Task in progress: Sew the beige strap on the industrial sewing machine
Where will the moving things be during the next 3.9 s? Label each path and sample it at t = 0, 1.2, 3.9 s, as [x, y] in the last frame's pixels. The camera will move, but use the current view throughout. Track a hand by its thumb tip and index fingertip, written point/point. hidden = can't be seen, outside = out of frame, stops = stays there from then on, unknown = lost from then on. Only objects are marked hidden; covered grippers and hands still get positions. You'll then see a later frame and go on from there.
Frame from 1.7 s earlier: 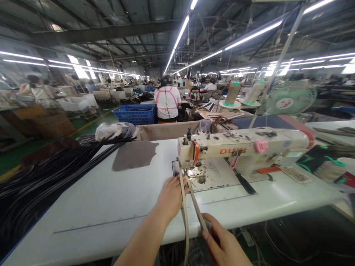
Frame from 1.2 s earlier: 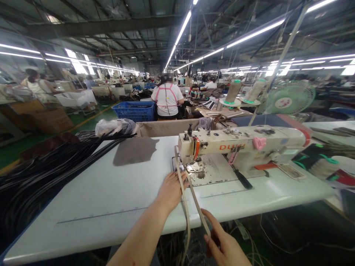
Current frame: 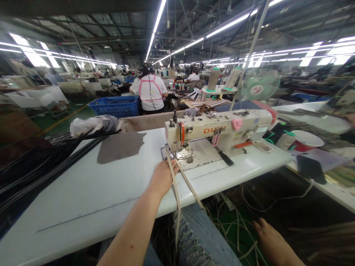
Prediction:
beige strap: [191, 188] [187, 188] [186, 180]

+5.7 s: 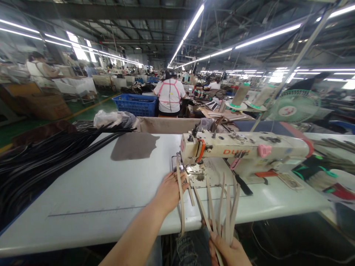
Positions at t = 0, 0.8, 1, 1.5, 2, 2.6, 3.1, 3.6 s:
bunch of beige straps: [222, 225] [210, 211] [207, 207] [203, 202] [203, 200] [207, 211] [208, 217] [210, 219]
right hand: [209, 228]/[204, 232] [200, 208]/[198, 206] [198, 204]/[195, 204] [192, 197]/[192, 200] [194, 192]/[193, 200] [200, 208]/[194, 220] [201, 215]/[194, 226] [205, 217]/[195, 227]

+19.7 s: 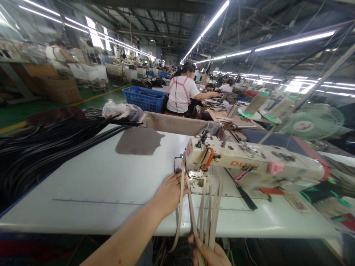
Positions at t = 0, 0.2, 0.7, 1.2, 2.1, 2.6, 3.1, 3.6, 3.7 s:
bunch of beige straps: hidden hidden hidden [212, 233] [213, 233] [209, 224] [206, 222] stops

